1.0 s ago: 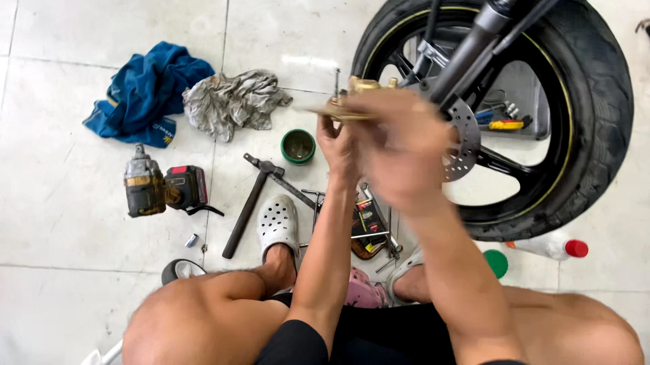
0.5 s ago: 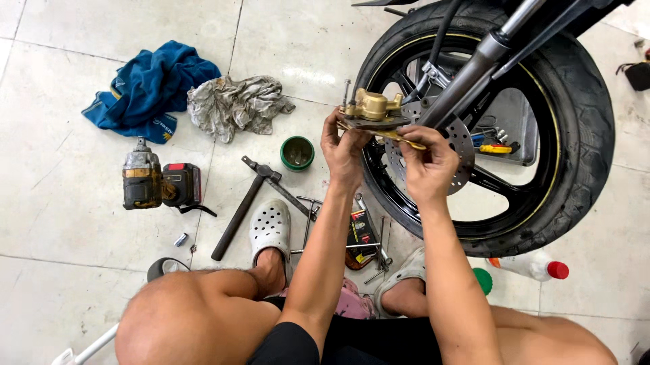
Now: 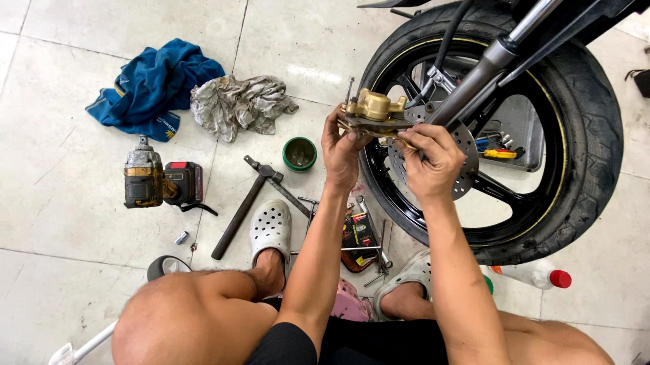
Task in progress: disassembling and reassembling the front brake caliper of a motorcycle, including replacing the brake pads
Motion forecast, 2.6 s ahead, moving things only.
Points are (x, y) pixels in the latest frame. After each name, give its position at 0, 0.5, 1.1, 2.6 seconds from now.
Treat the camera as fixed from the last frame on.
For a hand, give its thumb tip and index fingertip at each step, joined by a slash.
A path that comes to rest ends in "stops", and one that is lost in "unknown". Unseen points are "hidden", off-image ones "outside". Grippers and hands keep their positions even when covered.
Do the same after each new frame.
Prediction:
left hand: (357, 132)/(345, 108) (371, 131)/(341, 110) (387, 140)/(351, 100) (384, 135)/(365, 99)
right hand: (393, 136)/(399, 135) (396, 134)/(394, 137) (401, 134)/(400, 139) (384, 140)/(404, 106)

